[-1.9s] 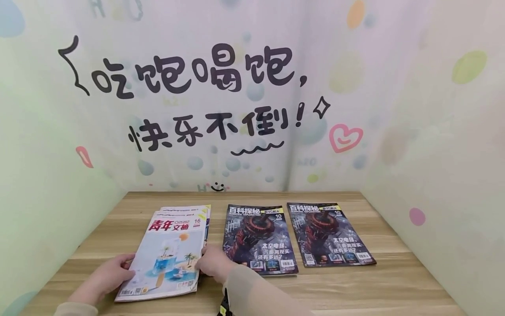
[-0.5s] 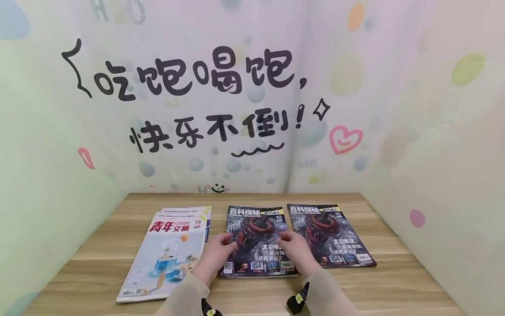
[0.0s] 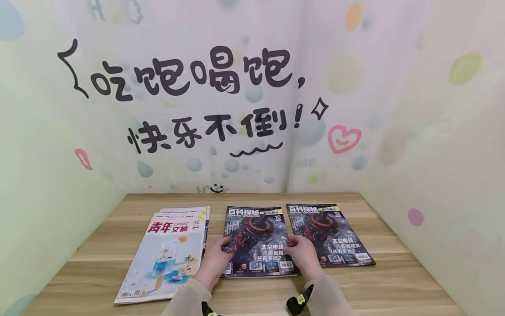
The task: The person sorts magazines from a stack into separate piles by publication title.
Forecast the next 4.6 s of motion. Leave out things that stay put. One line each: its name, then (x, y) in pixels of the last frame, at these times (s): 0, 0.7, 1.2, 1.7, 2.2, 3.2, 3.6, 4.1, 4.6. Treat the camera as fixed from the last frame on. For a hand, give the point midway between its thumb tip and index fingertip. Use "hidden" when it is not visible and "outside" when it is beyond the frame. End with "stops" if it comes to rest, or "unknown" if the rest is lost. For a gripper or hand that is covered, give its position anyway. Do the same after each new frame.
dark science magazine with red space elevator cover: (257, 240) (257, 239) (256, 239) (257, 235) (257, 235) (257, 240) (258, 240) (261, 238) (292, 237)
left hand: (230, 244) (226, 244) (227, 243) (227, 240) (227, 243) (225, 244) (226, 244) (229, 241) (261, 241)
right hand: (285, 242) (283, 243) (284, 243) (284, 241) (287, 235) (289, 240) (289, 240) (293, 237) (323, 238)

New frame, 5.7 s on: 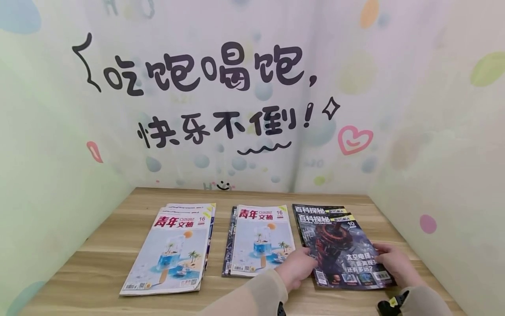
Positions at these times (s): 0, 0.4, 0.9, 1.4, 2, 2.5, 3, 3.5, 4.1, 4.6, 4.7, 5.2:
left hand: (316, 257) (318, 254) (281, 238) (248, 232) (235, 237) (236, 240) (237, 242) (237, 239) stops
right hand: (372, 251) (371, 247) (330, 233) (294, 231) (289, 240) (290, 243) (288, 244) (288, 245) (289, 239) (290, 240) (290, 241) (290, 244)

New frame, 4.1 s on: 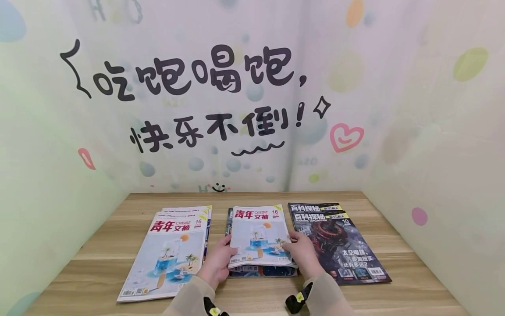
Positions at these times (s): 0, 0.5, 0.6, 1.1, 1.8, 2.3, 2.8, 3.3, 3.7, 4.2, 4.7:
white magazine with blue popsicle cover: (260, 234) (258, 234) (258, 234) (259, 237) (259, 237) (257, 235) (243, 235) (206, 242) (175, 250) (165, 261) (164, 263)
left hand: (233, 240) (231, 240) (231, 240) (231, 240) (231, 240) (230, 238) (215, 238) (175, 246) (145, 256) (133, 268) (135, 263)
right hand: (285, 238) (287, 238) (287, 239) (287, 242) (286, 241) (286, 239) (272, 238) (236, 243) (208, 252) (189, 269) (193, 267)

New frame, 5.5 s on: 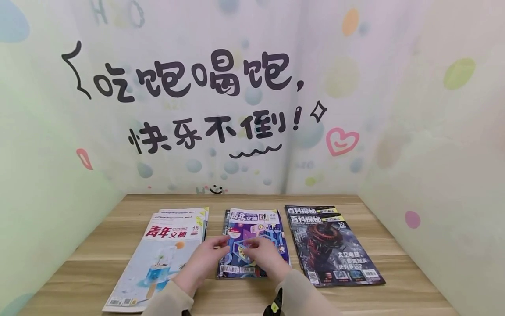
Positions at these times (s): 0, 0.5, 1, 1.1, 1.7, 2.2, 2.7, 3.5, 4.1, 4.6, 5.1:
right hand: (243, 247) (271, 240) (279, 243) (279, 244) (281, 247) (281, 246) (280, 242) stops

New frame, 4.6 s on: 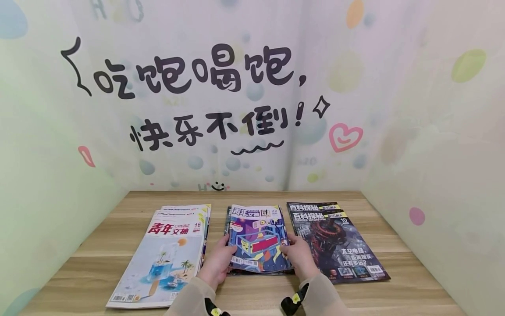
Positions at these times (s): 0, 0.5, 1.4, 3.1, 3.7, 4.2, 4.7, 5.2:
purple illustrated magazine: (258, 238) (259, 237) (256, 233) (162, 266) stops
right hand: (282, 239) (286, 239) (284, 235) (193, 267) (206, 262) (241, 245) (270, 238) (281, 237)

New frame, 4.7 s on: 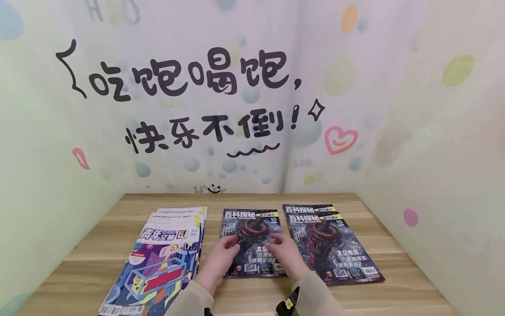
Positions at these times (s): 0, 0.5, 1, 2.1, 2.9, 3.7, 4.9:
left hand: (237, 240) (233, 244) (229, 244) (227, 243) (222, 244) stops
right hand: (266, 240) (277, 239) (275, 241) (276, 247) (276, 244) (277, 241) (281, 240)

